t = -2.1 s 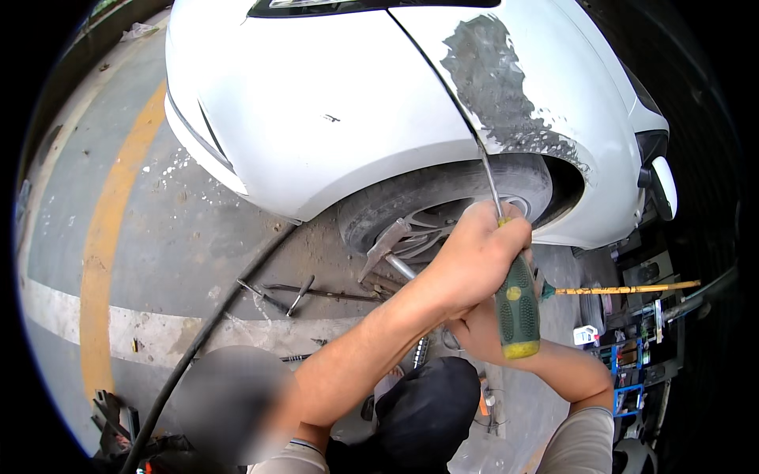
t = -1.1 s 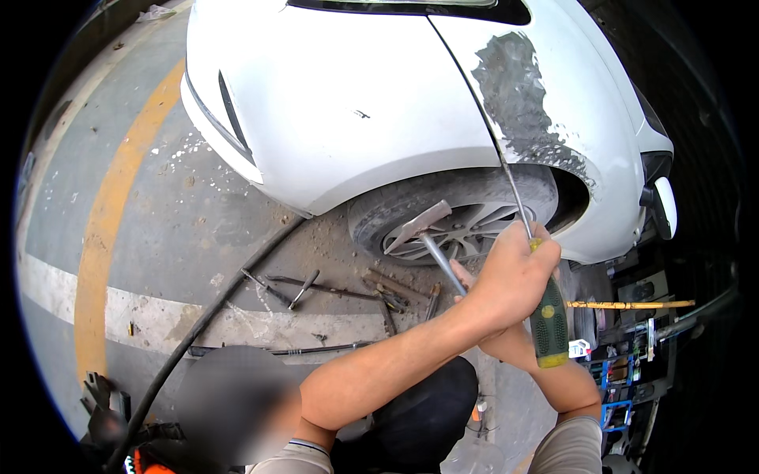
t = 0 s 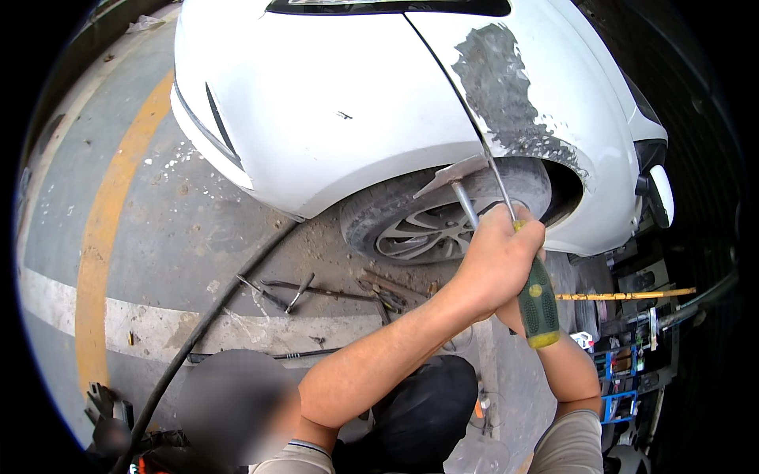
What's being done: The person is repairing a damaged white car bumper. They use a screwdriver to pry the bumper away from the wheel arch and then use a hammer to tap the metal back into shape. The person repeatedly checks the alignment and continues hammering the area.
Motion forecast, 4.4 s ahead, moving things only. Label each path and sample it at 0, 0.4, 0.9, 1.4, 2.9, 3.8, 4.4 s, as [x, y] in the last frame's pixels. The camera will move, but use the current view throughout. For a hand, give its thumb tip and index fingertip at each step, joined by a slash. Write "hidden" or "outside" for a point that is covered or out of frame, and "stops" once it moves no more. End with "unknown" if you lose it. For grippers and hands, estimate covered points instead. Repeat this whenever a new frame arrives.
green and yellow screwdriver: [525, 243] [524, 238] [524, 243] [522, 242] [521, 239] [514, 239] [536, 260]
metal body hammer: [467, 207] [463, 206] [437, 250] [443, 246] [452, 231] [416, 280] [445, 269]
left hand: [534, 228]/[532, 240] [533, 233]/[527, 242] [538, 238]/[530, 244] [536, 237]/[528, 245] [533, 231]/[527, 238] [532, 232]/[523, 236] [545, 254]/[537, 253]
right hand: [482, 284]/[486, 250] [477, 294]/[469, 262] [459, 296]/[451, 261] [466, 298]/[467, 275] [480, 290]/[483, 250] [441, 329]/[434, 295] [465, 318]/[468, 286]

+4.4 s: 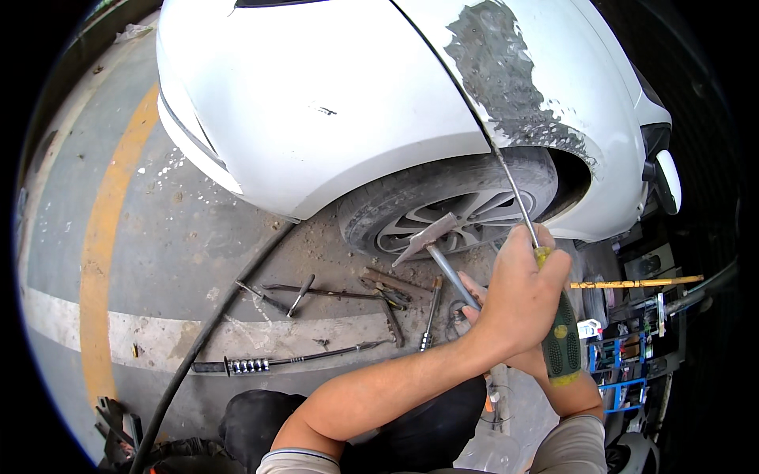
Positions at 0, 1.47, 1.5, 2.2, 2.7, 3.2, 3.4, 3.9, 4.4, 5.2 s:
green and yellow screwdriver: [544, 261] [520, 231] [518, 228] [467, 213] [536, 234] [530, 220] [541, 213] [555, 244] [529, 240] [530, 244]
metal body hammer: [447, 268] [439, 227] [437, 224] [464, 271] [433, 222] [457, 197] [453, 213] [407, 280] [438, 263] [445, 253]
left hand: [554, 254]/[545, 252] [547, 217]/[538, 229] [546, 214]/[537, 226] [487, 140]/[514, 168] [553, 187]/[544, 197] [545, 179]/[538, 189] [549, 184]/[537, 193] [566, 227]/[553, 219] [541, 217]/[533, 203] [542, 221]/[534, 209]
right hand: [470, 318]/[473, 285] [471, 306]/[483, 256] [470, 307]/[481, 258] [473, 294]/[468, 246] [490, 311]/[490, 279] [495, 289]/[494, 252] [494, 275]/[494, 250] [437, 328]/[429, 279] [469, 311]/[466, 264] [475, 294]/[483, 257]

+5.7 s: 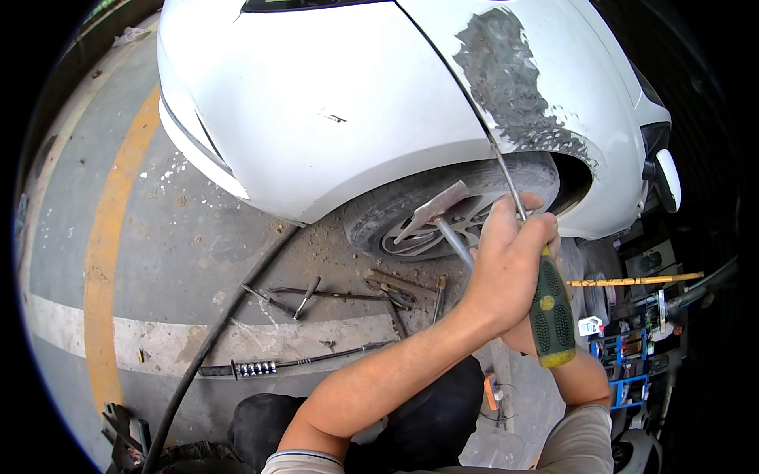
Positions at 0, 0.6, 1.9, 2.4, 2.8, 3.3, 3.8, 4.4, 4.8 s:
metal body hammer: [455, 242] [476, 207] [467, 247] [478, 213] [469, 217] [456, 242] [452, 253] [451, 247] [473, 215]
right hand: [482, 286]/[508, 238] [487, 301]/[501, 256] [495, 291]/[524, 242] [493, 277]/[521, 230] [473, 283]/[497, 235] [468, 291]/[489, 243] [487, 288]/[509, 242] [456, 296]/[472, 249] [480, 290]/[500, 244]

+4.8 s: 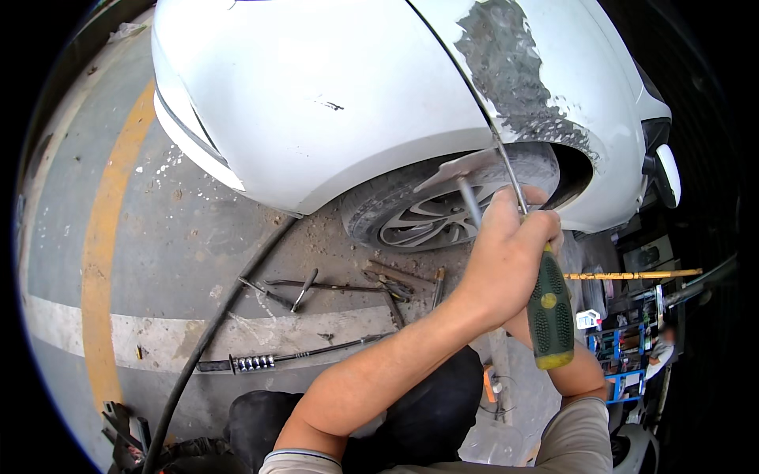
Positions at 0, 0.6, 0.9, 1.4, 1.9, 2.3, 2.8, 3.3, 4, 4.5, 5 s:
green and yellow screwdriver: [533, 238] [546, 250] [544, 245] [540, 237] [540, 242] [529, 244] [485, 259] [422, 228] [408, 233] [421, 202] [436, 168]
metal body hammer: [472, 206] [455, 267] [442, 278] [450, 276] [446, 277] [415, 301] [388, 321] [370, 333] stops
left hand: [547, 217]/[542, 199] [559, 235]/[550, 214] [554, 230]/[543, 207] [553, 220]/[543, 198] [554, 220]/[545, 204] [550, 225]/[537, 212] [501, 257]/[486, 263] [431, 225]/[415, 243] [424, 140]/[424, 146] [421, 135]/[438, 149] [425, 137]/[447, 152]
right hand: [479, 282]/[499, 236] [450, 308]/[459, 263] [475, 303]/[489, 259] [482, 299]/[495, 257] [482, 302]/[493, 262] unknown

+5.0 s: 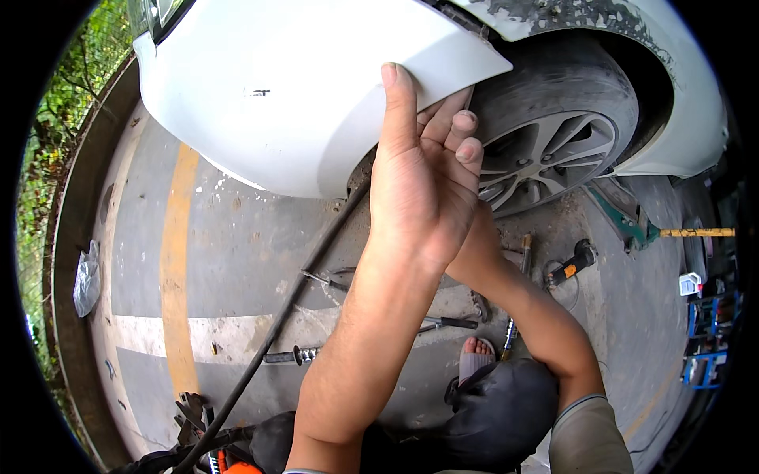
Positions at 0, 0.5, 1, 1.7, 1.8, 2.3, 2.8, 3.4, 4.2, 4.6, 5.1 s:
green and yellow screwdriver: [464, 113] [447, 155] [432, 139] [435, 142] [436, 144] [437, 159] [432, 156] [433, 158] [444, 157] [422, 148] [415, 141]
metal body hammer: [434, 321] [434, 321] [434, 321] [420, 317] [419, 315] [431, 306] [430, 313] [431, 344] [427, 315] [432, 311] [440, 279]
left hand: [382, 73]/[450, 85] [403, 96]/[436, 103] [448, 128]/[437, 170] [450, 106]/[439, 163] [452, 108]/[441, 166] [457, 107]/[446, 166] [447, 113]/[439, 170] [448, 113]/[439, 168] [466, 108]/[452, 159] [454, 99]/[434, 148] [449, 98]/[429, 143]
right hand: [414, 221]/[427, 196] [396, 226]/[422, 194] [402, 267]/[408, 215] [437, 326]/[438, 316] [436, 327]/[439, 315] [453, 320]/[450, 311] [458, 330]/[444, 307] [458, 352]/[437, 336] [456, 328]/[443, 307] [463, 327]/[453, 307] [468, 301]/[459, 278]

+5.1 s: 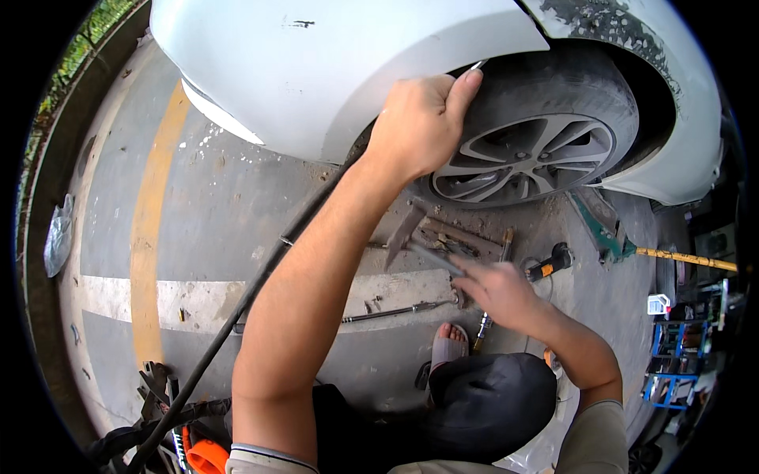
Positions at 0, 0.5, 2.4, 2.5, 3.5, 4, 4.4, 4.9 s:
green and yellow screwdriver: [432, 113] [422, 113] [426, 121] [426, 122] [421, 117] [423, 117] [428, 130] [431, 122]
metal body hammer: [434, 255] [385, 242] [386, 268] [386, 269] [385, 251] [384, 253] [388, 285] [388, 281]
left hand: [474, 77]/[443, 117] [465, 73]/[430, 118] [473, 80]/[439, 120] [473, 80]/[441, 121] [470, 69]/[443, 119] [460, 76]/[426, 126] [470, 93]/[438, 137] [476, 90]/[441, 129]
right hand: [456, 282]/[449, 258] [407, 267]/[401, 240] [403, 286]/[399, 265] [403, 287]/[399, 265] [407, 278]/[401, 252] [401, 284]/[392, 255] [408, 303]/[400, 282] [407, 298]/[402, 279]

